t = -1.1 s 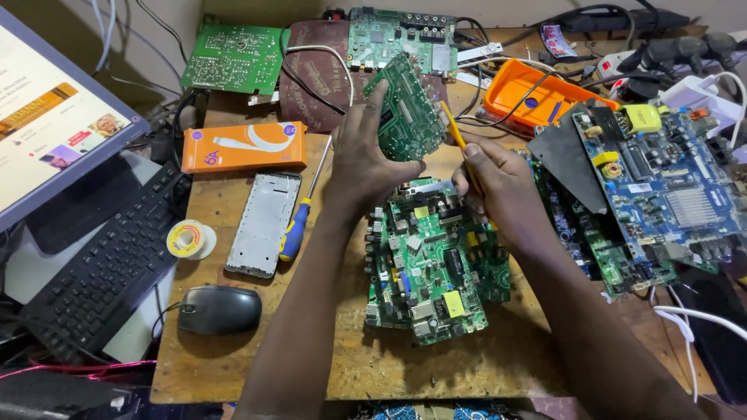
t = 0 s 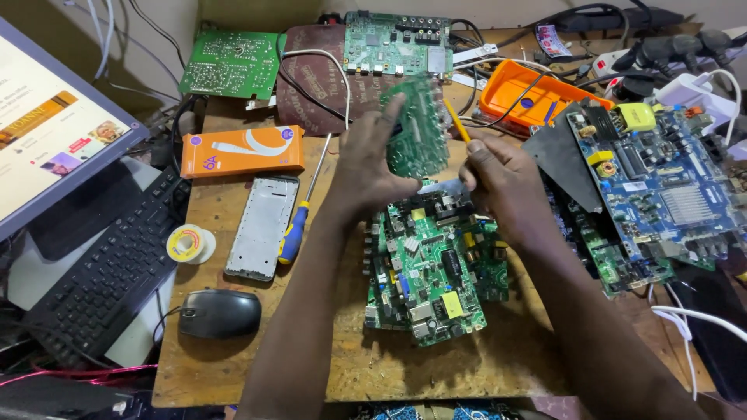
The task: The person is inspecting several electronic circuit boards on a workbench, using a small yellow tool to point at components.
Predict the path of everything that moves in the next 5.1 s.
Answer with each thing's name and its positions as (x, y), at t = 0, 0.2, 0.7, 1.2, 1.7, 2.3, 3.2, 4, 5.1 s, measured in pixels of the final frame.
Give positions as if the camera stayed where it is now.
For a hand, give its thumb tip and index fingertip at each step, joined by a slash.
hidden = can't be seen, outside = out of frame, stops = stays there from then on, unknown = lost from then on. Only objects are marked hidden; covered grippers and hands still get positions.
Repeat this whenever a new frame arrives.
yellow-handled brush: (467, 139) (476, 133) (466, 139) (465, 140) (489, 122) (483, 133) (479, 132) (472, 133) (468, 136)
left hand: (413, 185)/(400, 94) (417, 189)/(408, 97) (407, 184)/(397, 90) (405, 183)/(395, 93) (407, 187)/(403, 100) (413, 190)/(415, 103) (411, 190)/(414, 102) (412, 190)/(409, 100) (411, 190)/(405, 98)
right hand: (474, 143)/(457, 125) (481, 139)/(459, 132) (476, 142)/(456, 132) (472, 145)/(453, 131) (494, 132)/(474, 113) (491, 131)/(471, 114) (486, 134)/(465, 117) (478, 136)/(461, 115) (473, 140)/(456, 122)

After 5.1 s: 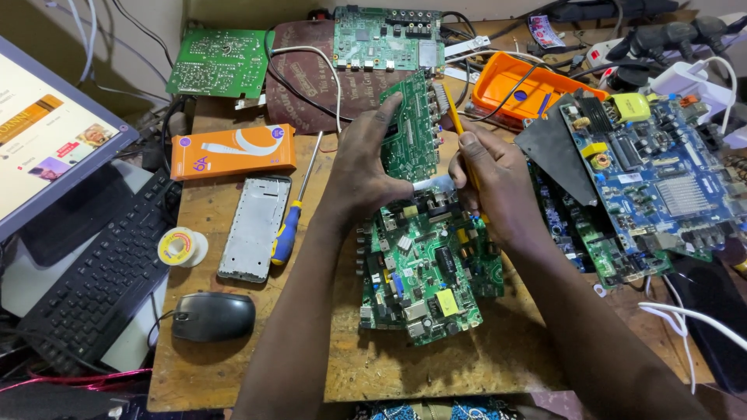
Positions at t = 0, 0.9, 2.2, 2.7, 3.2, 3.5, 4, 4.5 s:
small green circuit board: (412, 127) (406, 125) (394, 115) (380, 108) (386, 108) (387, 109) (387, 111) (395, 112)
yellow-handled brush: (461, 132) (456, 137) (451, 141) (442, 147) (445, 146) stops
left hand: (405, 189)/(397, 95) (399, 184)/(388, 95) (400, 176)/(372, 86) (398, 167)/(354, 82) (403, 166)/(366, 81) (401, 167)/(366, 82) (403, 165)/(366, 81) (402, 175)/(378, 87)
right hand: (466, 136)/(449, 119) (459, 140)/(444, 122) (457, 142)/(438, 123) (449, 148)/(427, 131) (452, 148)/(431, 130) stops

